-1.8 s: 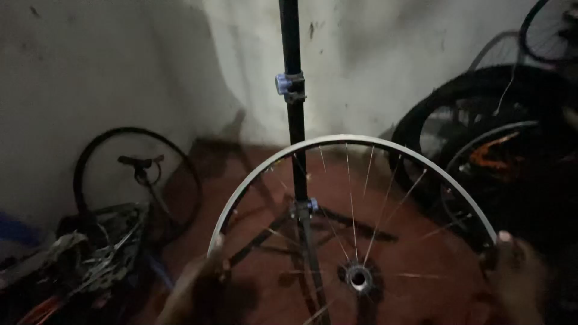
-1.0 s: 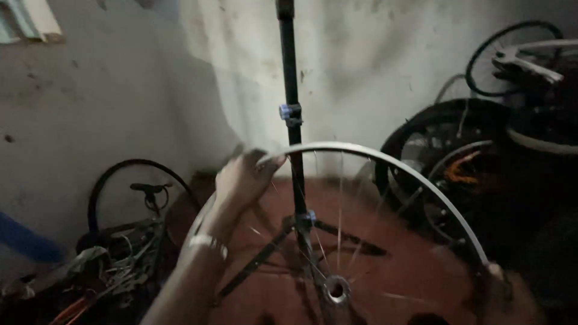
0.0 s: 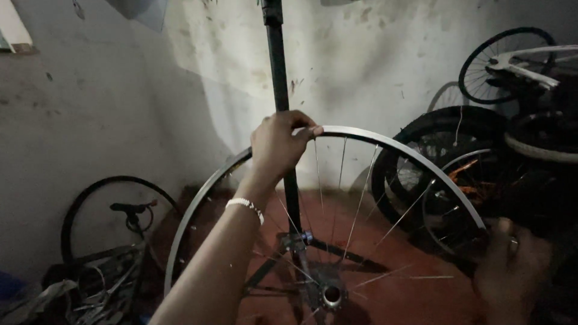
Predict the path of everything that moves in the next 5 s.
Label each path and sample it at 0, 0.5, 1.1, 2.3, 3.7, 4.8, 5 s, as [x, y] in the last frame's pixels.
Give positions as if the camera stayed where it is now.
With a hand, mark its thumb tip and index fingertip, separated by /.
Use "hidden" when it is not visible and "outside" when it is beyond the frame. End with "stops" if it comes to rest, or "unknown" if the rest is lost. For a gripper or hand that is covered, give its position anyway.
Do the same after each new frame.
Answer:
silver-rimmed spoked bicycle wheel: [331, 262] [341, 255] [338, 255] [326, 241] [321, 248] [324, 253] [324, 253]
small round metal spoke wrench: hidden hidden [309, 163] [311, 160] [308, 163] [324, 166] [317, 167]
left hand: [323, 127]/[315, 129] [317, 140]/[313, 142] [313, 134]/[310, 137] [320, 141]/[311, 143] [315, 138]/[302, 145] [313, 136]/[308, 140] [312, 136]/[308, 142]
right hand: [506, 222]/[491, 225] [368, 149]/[369, 156] [318, 157]/[311, 153] [310, 164]/[315, 158] [324, 157]/[308, 162] [312, 164]/[325, 158] [312, 166]/[316, 153]

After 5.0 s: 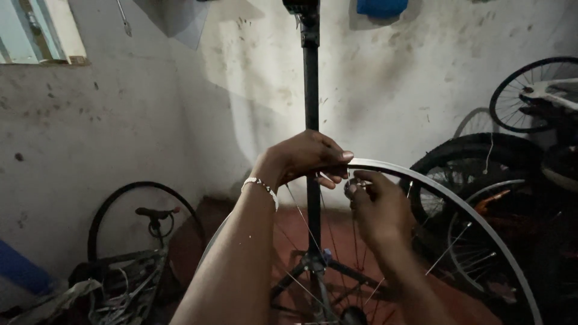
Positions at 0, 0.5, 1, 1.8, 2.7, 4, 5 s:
silver-rimmed spoked bicycle wheel: [361, 278] [361, 275] [361, 269] [359, 266] [361, 274] [361, 281] [360, 280]
small round metal spoke wrench: [355, 188] [347, 191] [348, 186] [344, 185] [345, 185] hidden [345, 185]
left hand: [354, 157]/[348, 162] [355, 156]/[348, 161] [354, 160]/[342, 174] [353, 160]/[333, 174] [351, 174]/[335, 177] [349, 168]/[335, 178] [341, 167]/[341, 164]
right hand: [350, 187]/[353, 174] [351, 188]/[344, 181] [346, 184]/[340, 179] [353, 179]/[338, 183] [361, 182]/[358, 190] [346, 177]/[343, 192] [355, 180]/[348, 183]

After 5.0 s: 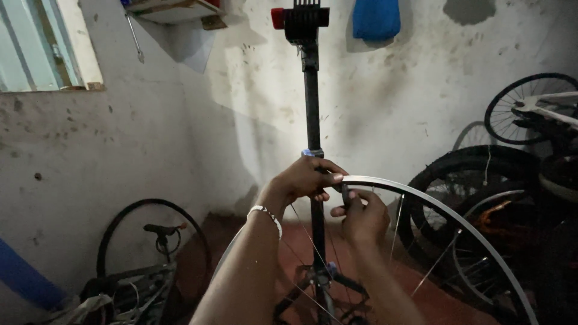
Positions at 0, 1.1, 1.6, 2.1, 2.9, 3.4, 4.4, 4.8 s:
small round metal spoke wrench: [346, 196] [345, 197] [344, 201] [352, 169] stops
left hand: [342, 179]/[342, 176] [342, 180]/[340, 180] [343, 179]/[342, 179] [342, 181]/[340, 181] [346, 192]/[348, 199] [356, 188]/[364, 208] [353, 187]/[368, 201] [354, 189]/[366, 201]
right hand: [356, 191]/[349, 194] [354, 190]/[341, 196] [343, 189]/[335, 209] [351, 161]/[360, 173] [357, 160]/[363, 176] [358, 160]/[366, 177] [360, 155]/[368, 170] [361, 156]/[369, 170]

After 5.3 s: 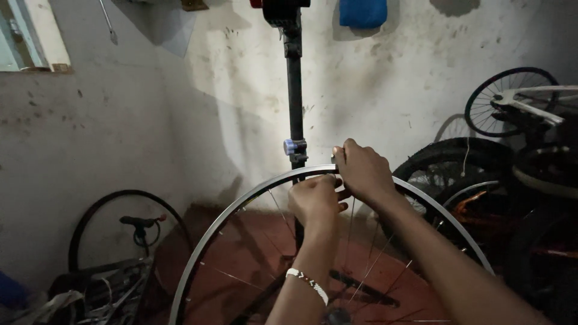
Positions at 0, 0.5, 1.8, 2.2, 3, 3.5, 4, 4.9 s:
left hand: [339, 180]/[343, 183] [329, 178]/[345, 186] [330, 183]/[333, 185] [332, 177]/[337, 180] [333, 180]/[336, 178] [330, 181]/[341, 185] [333, 178]/[342, 184] [321, 183]/[330, 178]

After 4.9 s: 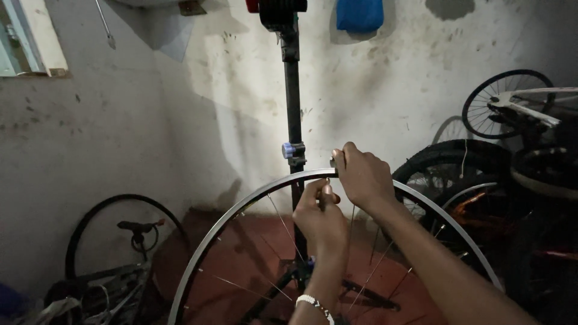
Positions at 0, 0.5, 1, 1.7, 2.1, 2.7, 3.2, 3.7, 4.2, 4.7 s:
silver-rimmed spoked bicycle wheel: [337, 284] [339, 280] [337, 286] [337, 254] [337, 252] [337, 249] [339, 252] [371, 254] [413, 264] [436, 276]
small round metal spoke wrench: [333, 162] [334, 163] [334, 164] [346, 147] [344, 147] [354, 141] [353, 142] [381, 167] [409, 191] hidden
left hand: [321, 188]/[329, 183] [330, 182]/[336, 186] [332, 186]/[331, 185] [329, 177]/[339, 173] [331, 176]/[339, 172] [334, 171]/[343, 168] [331, 172]/[341, 171] [364, 165]/[368, 162] [396, 162]/[400, 158] [414, 170]/[420, 168]
right hand: [338, 150]/[346, 166] [337, 150]/[345, 167] [337, 150]/[344, 166] [336, 134]/[337, 148] [344, 143]/[333, 143] [342, 152]/[335, 155] [339, 155]/[333, 158] [373, 126]/[373, 138] [429, 222]/[415, 184] [437, 253]/[430, 240]

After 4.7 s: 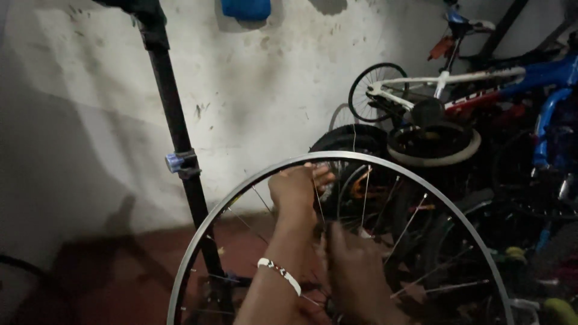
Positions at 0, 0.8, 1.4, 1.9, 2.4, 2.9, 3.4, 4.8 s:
silver-rimmed spoked bicycle wheel: [340, 275] [320, 272] [284, 274] [294, 281] [289, 284] [283, 289] [274, 287] [274, 263]
left hand: [308, 171]/[313, 168] [294, 140]/[287, 149] [297, 153]/[282, 166] [287, 156]/[287, 159] [282, 156]/[284, 158] [275, 154]/[277, 156] [263, 154]/[267, 156] [259, 153]/[259, 166]
right hand: [338, 250]/[331, 240] [305, 241]/[307, 240] [290, 180]/[294, 177] [289, 174]/[296, 176] [282, 176]/[293, 173] [281, 174]/[276, 177] [269, 168]/[266, 172] [272, 172]/[265, 172]

